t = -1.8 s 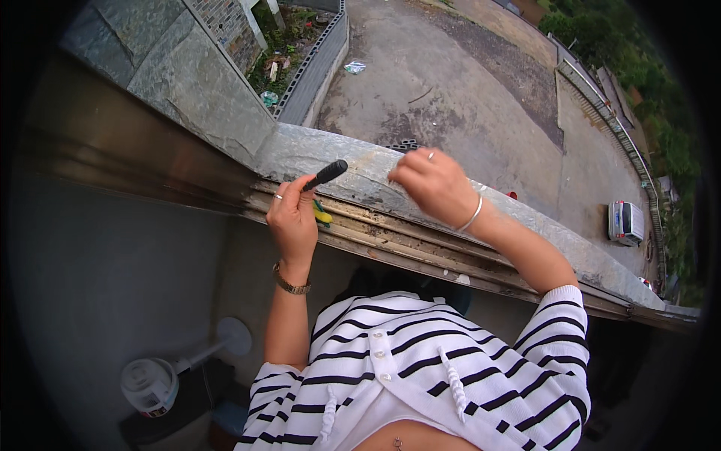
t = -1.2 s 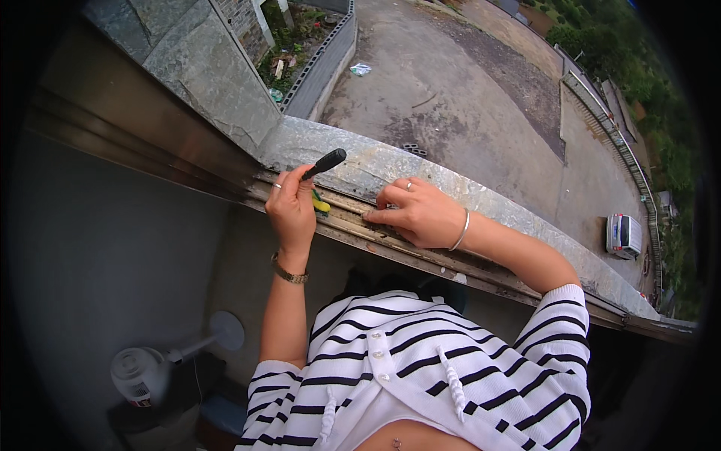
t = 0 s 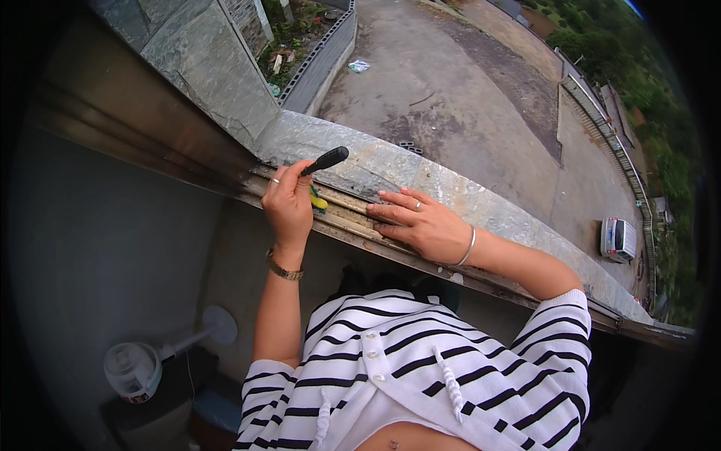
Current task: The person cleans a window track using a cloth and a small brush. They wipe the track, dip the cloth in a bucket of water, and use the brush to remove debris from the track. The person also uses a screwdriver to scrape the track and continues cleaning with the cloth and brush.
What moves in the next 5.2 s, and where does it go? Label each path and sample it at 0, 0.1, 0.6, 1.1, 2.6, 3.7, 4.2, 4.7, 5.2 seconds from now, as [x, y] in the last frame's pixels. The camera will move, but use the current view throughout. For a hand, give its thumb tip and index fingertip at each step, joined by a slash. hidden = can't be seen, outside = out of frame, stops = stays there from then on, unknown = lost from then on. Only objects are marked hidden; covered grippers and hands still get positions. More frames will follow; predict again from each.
black-handled screwdriver: [314, 168] [314, 168] [314, 167] [310, 166] [302, 160] [419, 217] [418, 215] [410, 207] [413, 201]
yellow and green sponge: [318, 201] [317, 201] [316, 200] [315, 200] [311, 197] [405, 242] [403, 242] [398, 238] [398, 238]
left hand: [306, 171]/[308, 162] [306, 171]/[308, 162] [306, 169]/[307, 161] [303, 169]/[304, 162] [300, 164]/[299, 158] [408, 213]/[414, 207] [404, 212]/[412, 206] [400, 205]/[405, 200] [407, 205]/[404, 198]
right hand: [400, 234]/[380, 225] [409, 218]/[401, 210] [401, 233]/[384, 228] [389, 214]/[359, 203] [417, 222]/[392, 216] [513, 256]/[509, 249] [501, 280]/[498, 273] [537, 235]/[530, 227] [499, 217]/[497, 201]

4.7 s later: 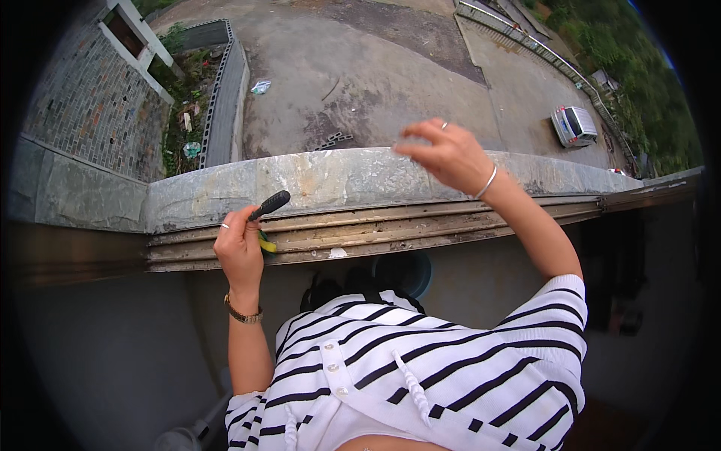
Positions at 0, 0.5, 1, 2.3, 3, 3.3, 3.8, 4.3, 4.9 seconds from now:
black-handled screwdriver: [264, 210] [264, 203] [264, 202] [413, 316] [401, 265] [398, 272] [394, 284] [409, 287] [477, 308]
yellow and green sponge: [266, 242] [267, 242] [267, 242] hidden [391, 258] [387, 263] [378, 272] [401, 278] [512, 297]
left hand: [253, 213]/[256, 206] [257, 210]/[256, 204] [257, 208]/[256, 203] [400, 310]/[403, 308] [394, 259]/[391, 255] [373, 275]/[375, 271] [384, 263]/[383, 269] [406, 282]/[399, 273] [508, 299]/[513, 283]
right hand: [418, 165]/[400, 162] [346, 173]/[328, 160] [353, 119]/[347, 120] [414, 321]/[414, 313] [399, 265]/[396, 267] [382, 275]/[382, 276] [391, 278]/[389, 280] [403, 286]/[405, 289] [465, 298]/[469, 294]

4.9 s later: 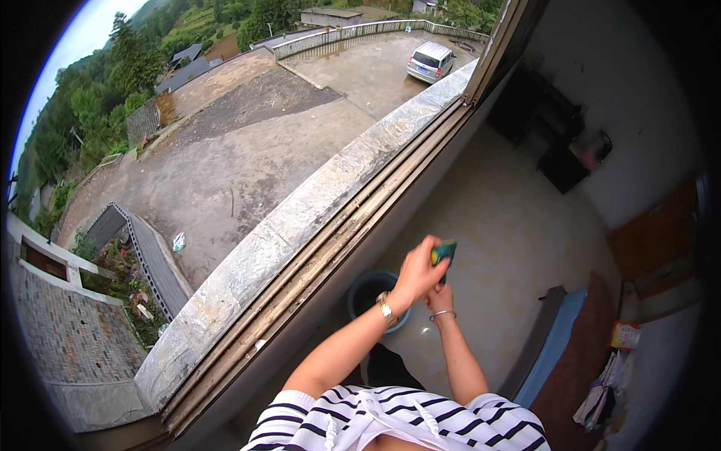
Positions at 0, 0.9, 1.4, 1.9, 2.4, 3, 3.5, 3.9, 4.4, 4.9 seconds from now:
black-handled screwdriver: [442, 281] [445, 149] [416, 170] [384, 194] [347, 231] [297, 282] [223, 357] [181, 399] hidden hidden
yellow and green sponge: [444, 254] [422, 152] [411, 149] [368, 197] [252, 325] [280, 295] [198, 386] [178, 407] [168, 417] [170, 420]
left hand: [442, 259]/[433, 243] [408, 161]/[418, 148] [408, 163]/[413, 159] [369, 221]/[371, 218] [243, 343]/[246, 335] [278, 329]/[282, 307] [203, 404]/[198, 390] [180, 417]/[178, 413] [177, 425]/[170, 419] [176, 421]/[176, 418]
right hand: [423, 283]/[424, 278] [446, 149]/[443, 144] [425, 154]/[424, 152] [383, 194]/[382, 191] [267, 316]/[267, 311] [297, 284]/[295, 280] [214, 378]/[207, 376] [181, 395]/[180, 392] [180, 411]/[176, 407] [179, 411]/[178, 408]

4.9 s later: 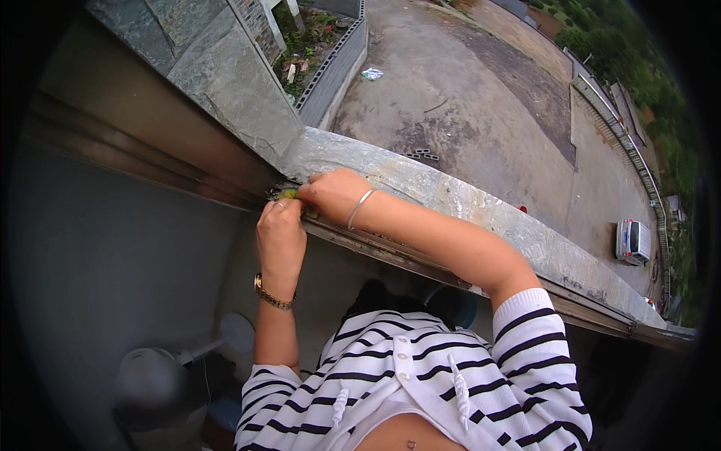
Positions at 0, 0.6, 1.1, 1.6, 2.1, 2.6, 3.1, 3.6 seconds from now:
black-handled screwdriver: hidden hidden hidden hidden hidden [530, 240] [543, 208] [517, 153]
yellow and green sponge: [290, 197] [416, 239] [368, 208] [288, 178] [395, 217] [460, 219] [507, 162] [496, 149]
left hand: [297, 208]/[300, 206] [403, 247]/[413, 242] [352, 219]/[362, 212] [284, 193]/[287, 181] [385, 227]/[395, 224] [450, 218]/[450, 212] [501, 151]/[504, 153] [492, 145]/[499, 140]
right hand: [312, 205]/[312, 201] [430, 249]/[433, 243] [388, 220]/[386, 212] [300, 185]/[300, 181] [409, 222]/[411, 219] [524, 241]/[522, 239] [540, 216]/[542, 204] [529, 157]/[529, 151]

